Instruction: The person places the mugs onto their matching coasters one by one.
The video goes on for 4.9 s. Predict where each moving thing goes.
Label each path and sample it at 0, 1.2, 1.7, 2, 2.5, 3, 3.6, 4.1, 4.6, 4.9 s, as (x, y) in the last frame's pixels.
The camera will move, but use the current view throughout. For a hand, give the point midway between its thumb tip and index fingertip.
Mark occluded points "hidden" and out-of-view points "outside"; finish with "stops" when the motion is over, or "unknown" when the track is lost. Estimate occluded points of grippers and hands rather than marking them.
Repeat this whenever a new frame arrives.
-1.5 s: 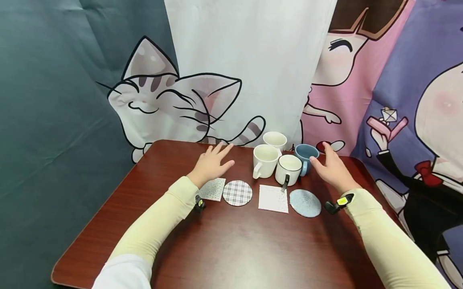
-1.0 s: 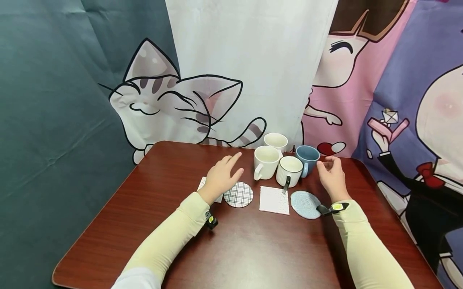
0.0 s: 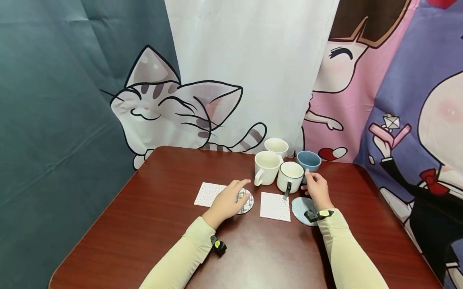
blue mug: (308, 163) (307, 163) (308, 162) (310, 163) (325, 172) (329, 177) (323, 192) (316, 196) stops
left hand: (249, 188) (253, 197) (264, 208) (275, 217) (290, 224) (300, 224) (300, 228) stops
right hand: (306, 174) (308, 173) (309, 171) (311, 172) (325, 178) (330, 186) (327, 205) (323, 211) stops

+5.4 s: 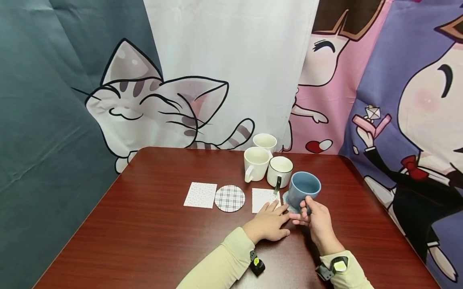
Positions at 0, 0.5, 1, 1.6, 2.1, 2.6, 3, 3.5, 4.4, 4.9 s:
left hand: (292, 226) (291, 226) (291, 224) (290, 223) (280, 223) (267, 219) (266, 220) (260, 217) (257, 215) unknown
right hand: (305, 203) (302, 202) (301, 204) (306, 203) (318, 195) (303, 172) (293, 167) (281, 173) (276, 187) (274, 183)

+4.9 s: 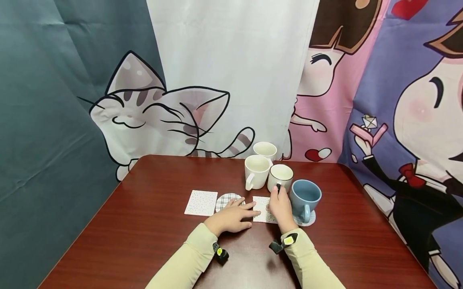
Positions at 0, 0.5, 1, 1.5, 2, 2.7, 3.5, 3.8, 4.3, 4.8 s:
white mug with black rim and handle: (280, 178) (280, 178) (280, 177) (281, 176) (281, 173) (275, 186) (270, 196) stops
right hand: (274, 190) (273, 186) (272, 185) (273, 184) (273, 182) (272, 201) (269, 211) stops

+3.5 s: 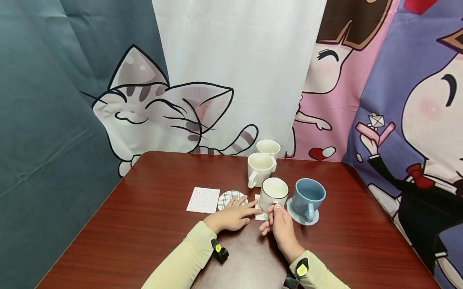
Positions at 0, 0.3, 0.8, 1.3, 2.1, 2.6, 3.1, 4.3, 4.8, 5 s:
right hand: (272, 210) (272, 211) (271, 211) (269, 212) (269, 212) (275, 209) (299, 183) (299, 188) stops

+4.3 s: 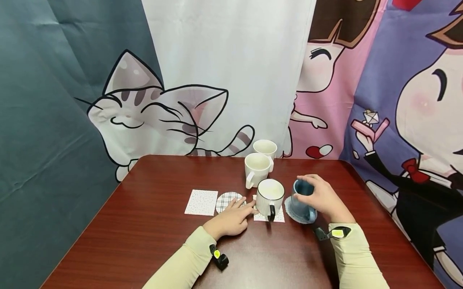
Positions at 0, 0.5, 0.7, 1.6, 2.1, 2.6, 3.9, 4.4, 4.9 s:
right hand: (296, 187) (296, 189) (296, 189) (295, 184) (292, 186) (287, 186) (274, 185) (273, 208) (264, 213)

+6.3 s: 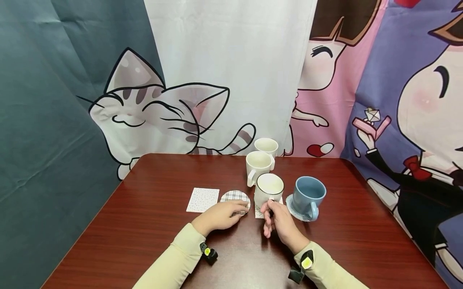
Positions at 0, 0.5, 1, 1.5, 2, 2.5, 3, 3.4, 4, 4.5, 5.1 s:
white mug with black rim and handle: (268, 191) (261, 189) (252, 190) (242, 191) (237, 194) stops
left hand: (244, 214) (227, 206) stops
right hand: (265, 209) (259, 208) (250, 209) (240, 210) (235, 211) (231, 214) (227, 213) (227, 213) (230, 212) (248, 199) (257, 180)

